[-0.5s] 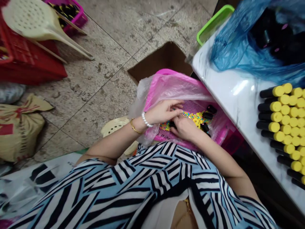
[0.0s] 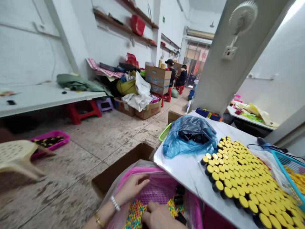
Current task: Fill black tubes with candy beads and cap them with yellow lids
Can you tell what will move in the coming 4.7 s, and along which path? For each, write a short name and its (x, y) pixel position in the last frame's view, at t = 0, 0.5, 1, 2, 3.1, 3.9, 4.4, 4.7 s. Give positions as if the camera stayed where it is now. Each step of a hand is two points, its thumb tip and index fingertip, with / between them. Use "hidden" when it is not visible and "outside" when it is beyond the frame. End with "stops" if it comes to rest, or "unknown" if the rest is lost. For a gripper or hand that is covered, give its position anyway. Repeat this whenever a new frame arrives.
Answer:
black tube: hidden outside (157, 222) outside outside outside (147, 223) (147, 221)
left hand: (151, 180)/(154, 177) outside/(150, 218) outside/(149, 203) (138, 224)/(141, 204) outside/(153, 226) outside/(153, 223) outside/(153, 217) (148, 227)/(154, 213)
right hand: outside/(144, 225) outside (160, 222)/(157, 215) outside outside outside outside/(157, 228) (168, 225)/(166, 219)

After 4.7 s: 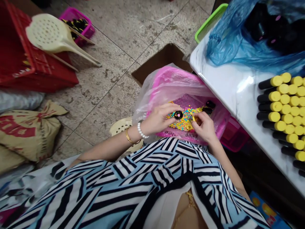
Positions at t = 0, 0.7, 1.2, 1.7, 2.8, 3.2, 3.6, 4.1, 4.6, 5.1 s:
black tube: (178, 115) (222, 86) (220, 84) (215, 89) (222, 85) (220, 88) (221, 86) (218, 86) (218, 86) (223, 91)
yellow lid: hidden hidden hidden hidden (238, 104) (229, 91) (231, 88) (224, 86) stops
left hand: (178, 119)/(184, 112) (221, 88)/(229, 82) (220, 88)/(226, 83) (216, 91)/(224, 87) (221, 89)/(226, 82) (219, 89)/(225, 83) (221, 92)/(227, 82) (223, 91)/(226, 85) (219, 89)/(229, 84) (234, 78)/(228, 91)
right hand: (193, 121)/(192, 117) (195, 118)/(188, 118) (188, 122)/(188, 122) (223, 90)/(222, 87) (241, 97)/(238, 86) (232, 91)/(229, 83) (238, 86)/(236, 76) (229, 81)/(228, 81) (230, 80)/(229, 82) (232, 79)/(232, 81)

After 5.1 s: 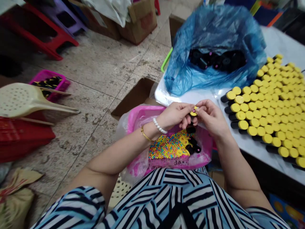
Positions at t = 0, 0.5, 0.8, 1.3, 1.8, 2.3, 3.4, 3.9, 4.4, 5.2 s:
black tube: (192, 116) (192, 115) (192, 115) (190, 114) (261, 156) (259, 140) (265, 151) (265, 151) (260, 147) (260, 147)
yellow lid: (194, 113) (194, 111) (194, 111) (191, 109) (264, 151) (264, 136) (278, 155) (274, 153) (270, 150) (270, 150)
black tube: hidden hidden hidden hidden hidden hidden (195, 148) (186, 142) (172, 145) (166, 152)
left hand: (196, 105)/(196, 116) (196, 111)/(199, 114) (195, 109)/(199, 113) (192, 109)/(196, 112) (204, 136)/(202, 123) (193, 125)/(194, 121) (197, 151)/(198, 144) (186, 146)/(188, 141) (169, 147)/(176, 143) (164, 156)/(171, 150)
right hand: (193, 109)/(196, 107) (205, 108)/(200, 106) (197, 109)/(194, 105) (187, 118)/(189, 109) (258, 149)/(271, 150) (259, 148)/(257, 155) (275, 153)/(278, 154) (259, 150)/(275, 153) unknown

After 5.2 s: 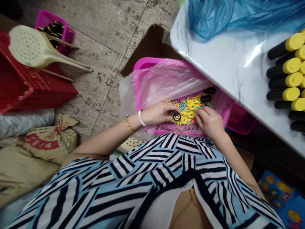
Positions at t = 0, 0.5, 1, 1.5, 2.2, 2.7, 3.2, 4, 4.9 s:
black tube: (176, 116) (175, 112) (176, 112) (178, 110) (220, 63) (216, 63) (220, 68) (219, 61) (220, 66)
yellow lid: hidden (190, 109) (185, 110) (197, 109) (242, 68) (224, 59) (224, 62) (225, 56) (225, 58)
left hand: (174, 120)/(181, 116) (174, 115)/(181, 111) (174, 115)/(182, 111) (178, 118)/(184, 110) (215, 68)/(223, 56) (218, 69)/(225, 57) (239, 40)/(225, 65) (230, 65)/(235, 56) (220, 72)/(227, 61)
right hand: (195, 116)/(194, 114) (187, 111)/(188, 113) (185, 112)/(188, 114) (199, 110)/(197, 110) (243, 65)/(244, 58) (228, 53)/(229, 51) (228, 47)/(230, 52) (244, 43)/(233, 50) (220, 58)/(222, 51)

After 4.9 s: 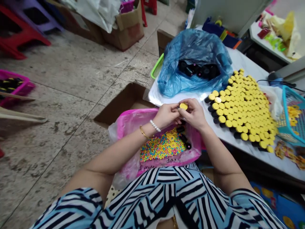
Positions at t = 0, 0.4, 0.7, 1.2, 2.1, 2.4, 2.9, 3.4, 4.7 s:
black tube: (183, 110) (202, 112) (206, 110) stops
yellow lid: (183, 106) (205, 109) (210, 109) stops
black tube: hidden hidden hidden (170, 141) (160, 155) (166, 150) (162, 151) (159, 148) (178, 105)
left hand: (183, 113)/(186, 106) (179, 123)/(181, 115) (163, 138)/(164, 127) (149, 157)/(151, 147) (152, 152)/(155, 143) (152, 151)/(156, 141) (153, 151)/(156, 141) (162, 151)/(164, 143) (181, 110)/(182, 104)
right hand: (181, 107)/(181, 103) (203, 109)/(200, 107) (188, 127)/(184, 124) (169, 141)/(168, 134) (163, 154)/(158, 153) (168, 150)/(162, 147) (164, 151)/(158, 149) (168, 148)/(167, 139) (184, 100)/(188, 103)

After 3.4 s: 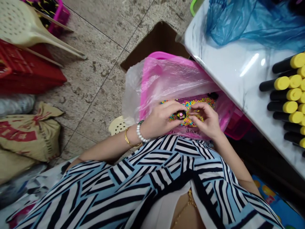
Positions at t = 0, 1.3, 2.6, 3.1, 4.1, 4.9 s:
black tube: (181, 114) (225, 63) (228, 75) (230, 69) (228, 65) (229, 64)
yellow lid: hidden (241, 59) (232, 70) (235, 64) (238, 60) (237, 57)
left hand: (183, 119)/(188, 111) (227, 72)/(232, 63) (244, 50)/(229, 73) (244, 47)/(230, 71) (228, 70)/(236, 66) (234, 61)/(238, 68)
right hand: (190, 117)/(191, 107) (252, 49)/(249, 62) (245, 50)/(241, 61) (243, 49)/(243, 59) (230, 64)/(237, 50) (228, 69)/(235, 50)

